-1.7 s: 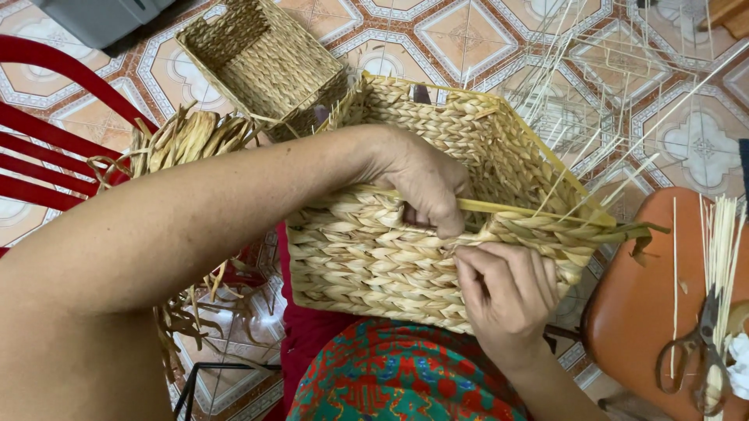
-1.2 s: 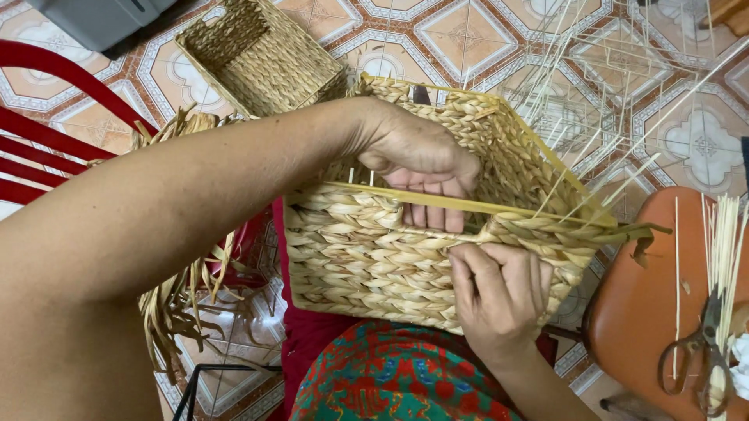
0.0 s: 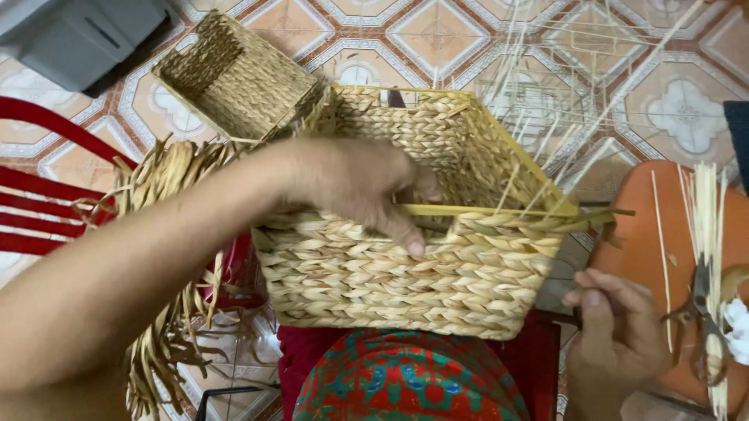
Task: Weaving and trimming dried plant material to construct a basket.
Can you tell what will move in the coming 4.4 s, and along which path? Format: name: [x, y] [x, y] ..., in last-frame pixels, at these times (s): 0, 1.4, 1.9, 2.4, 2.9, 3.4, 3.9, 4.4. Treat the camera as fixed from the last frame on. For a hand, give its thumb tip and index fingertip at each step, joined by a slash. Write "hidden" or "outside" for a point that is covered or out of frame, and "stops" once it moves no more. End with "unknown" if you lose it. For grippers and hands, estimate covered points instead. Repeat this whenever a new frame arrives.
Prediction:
large unfinished woven basket: [415, 216] [402, 208] [384, 213] [375, 215] [374, 216] [373, 214] [377, 214] [382, 211]
dark metal scissors: [699, 310] [676, 282] outside [642, 240] [601, 219] [599, 215] [589, 219] [684, 271]
left hand: [421, 257]/[441, 214] [398, 209]/[406, 190] [414, 215]/[414, 185] [527, 183]/[529, 152] [530, 187]/[528, 175] [499, 175]/[499, 158] [506, 151]/[514, 146] [478, 200]/[470, 200]
right hand: [596, 292]/[592, 282] [662, 311]/[679, 305] [746, 349]/outside [636, 302]/[657, 226] [598, 273]/[606, 206] [611, 272]/[610, 212] [588, 270]/[593, 212] [668, 285]/[688, 275]

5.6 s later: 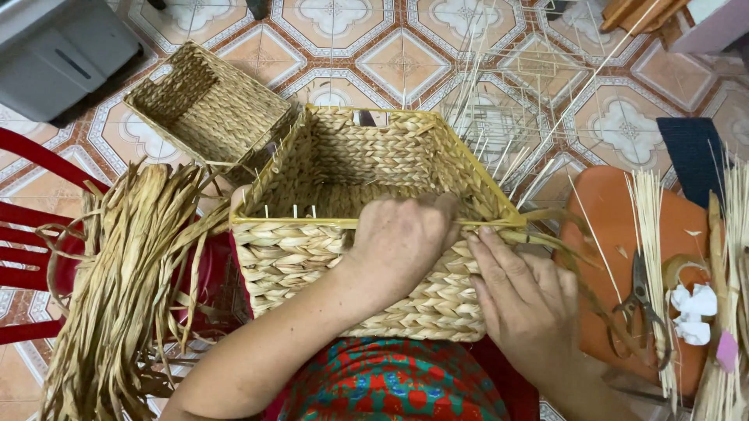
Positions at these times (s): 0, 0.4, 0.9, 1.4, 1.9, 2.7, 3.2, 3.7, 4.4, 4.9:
large unfinished woven basket: [372, 225] [373, 231] [369, 232] [370, 230] [371, 229] [378, 223] [363, 235] [306, 234] [381, 211] [344, 209]
left hand: [452, 220]/[443, 214] [454, 232]/[449, 215] [457, 220]/[464, 218] [459, 221]/[466, 219] [469, 223]/[462, 221] [495, 223]/[518, 193] [519, 222]/[530, 194] [337, 116]/[334, 103] [221, 162]/[221, 153] [235, 191]/[229, 178]
right hand: [474, 283]/[476, 242] [494, 290]/[498, 259] [468, 275]/[470, 239] [468, 285]/[476, 237] [530, 279]/[529, 253] [529, 263]/[539, 240] [532, 213]/[533, 193] [532, 199]/[539, 178] [529, 203]/[530, 197] [434, 194]/[426, 183]

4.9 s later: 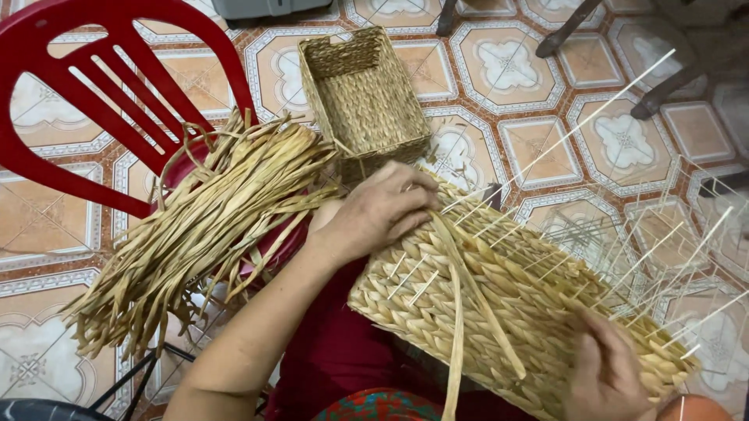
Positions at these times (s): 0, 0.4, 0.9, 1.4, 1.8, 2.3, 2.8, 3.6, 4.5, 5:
large unfinished woven basket: [509, 298] [508, 303] [508, 306] [514, 311] [518, 311] [519, 315] [517, 319] [523, 319] stops
left hand: [431, 221]/[434, 206] [435, 220]/[437, 208] [441, 212]/[440, 204] [450, 231]/[455, 216] [449, 215]/[449, 211] [453, 208]/[449, 213] [464, 218]/[463, 212] [462, 207]/[469, 195] [479, 226]/[466, 225] [468, 217]/[474, 219]
right hand: [593, 336]/[587, 318] [472, 234]/[468, 214] [436, 236]/[438, 229] [488, 270]/[503, 256] [447, 301]/[440, 278] [485, 229]/[469, 221] [477, 254]/[489, 234] [474, 304]/[470, 292] [504, 240]/[498, 239] [511, 270]/[525, 250]

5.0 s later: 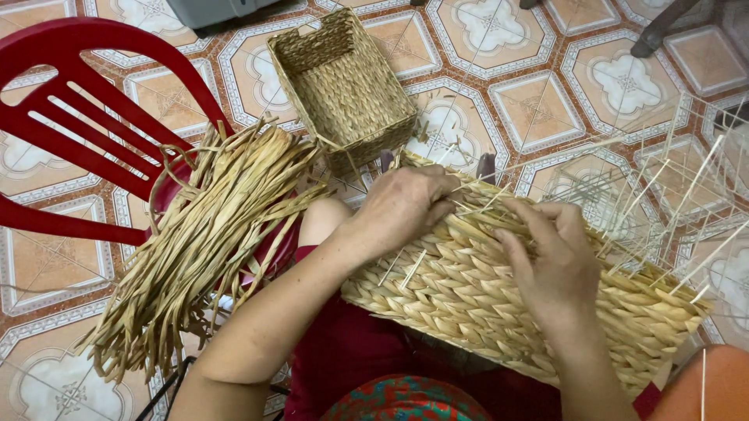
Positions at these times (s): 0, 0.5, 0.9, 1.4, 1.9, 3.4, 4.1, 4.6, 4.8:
large unfinished woven basket: [515, 283] [519, 282] [520, 277] [526, 275] [525, 276] [530, 276] [528, 276] [511, 273] [506, 263]
left hand: [443, 192]/[449, 193] [445, 188]/[446, 166] [460, 194]/[452, 197] [472, 193]/[462, 191] [469, 192]/[473, 198] [483, 209]/[482, 205] [453, 180]/[462, 164] [371, 177]/[380, 160] [359, 194]/[366, 173]
right hand: [495, 238]/[506, 215] [500, 241]/[528, 253] [485, 271]/[505, 249] [506, 227]/[504, 221] [502, 236]/[514, 216] [513, 230]/[519, 216] [581, 258]/[584, 253] [639, 321]/[680, 314] [624, 332]/[668, 322]

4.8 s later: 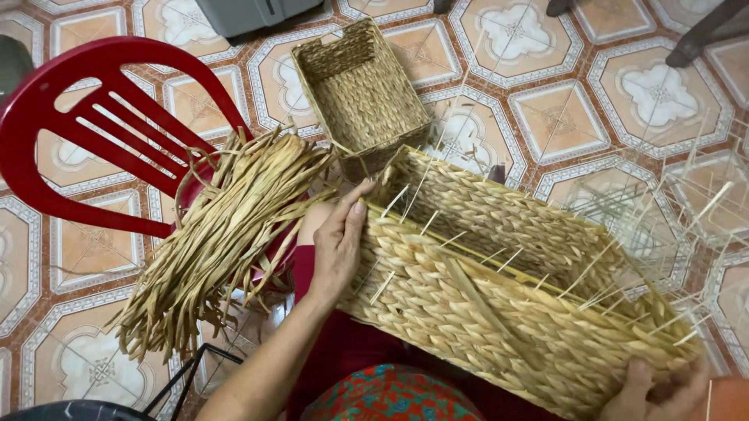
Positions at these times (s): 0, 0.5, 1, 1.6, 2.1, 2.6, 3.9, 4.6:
large unfinished woven basket: [509, 281] [490, 281] [485, 274] [483, 281] [496, 276] [484, 255] [448, 276] [459, 275]
left hand: [361, 205]/[370, 184] [456, 333]/[476, 291] unknown
right hand: [636, 360]/[686, 353] [622, 347]/[670, 339] [611, 309]/[646, 289] [473, 249]/[484, 219] [475, 249]/[489, 223] [476, 257]/[490, 227] [487, 264]/[497, 238] [487, 265]/[498, 237]

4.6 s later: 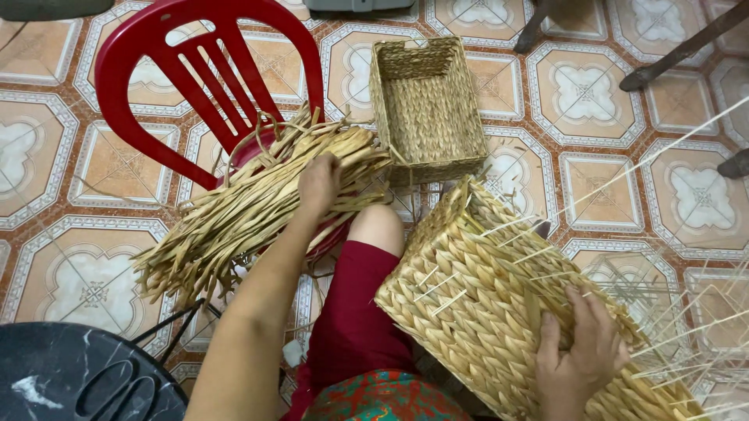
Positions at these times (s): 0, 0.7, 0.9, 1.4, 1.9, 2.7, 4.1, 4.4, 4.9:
large unfinished woven basket: [515, 316] [520, 324] [534, 335] [566, 337] [570, 337] [570, 343] [572, 338] [575, 341] [565, 339]
long dried plant strand: [324, 164] [294, 138] [505, 208] [597, 420] [611, 417] [635, 412] [633, 307] [639, 299] [580, 324]
left hand: [336, 169]/[334, 165] [273, 24]/[289, 14] [463, 213]/[468, 217] [535, 327]/[546, 312] [550, 287]/[552, 276] [547, 305]/[547, 294] [571, 282]/[563, 279] [570, 283]/[560, 280] [579, 298]/[577, 296]
right hand: [548, 316]/[570, 294] [549, 319]/[573, 298] [557, 329]/[586, 309] outside unknown

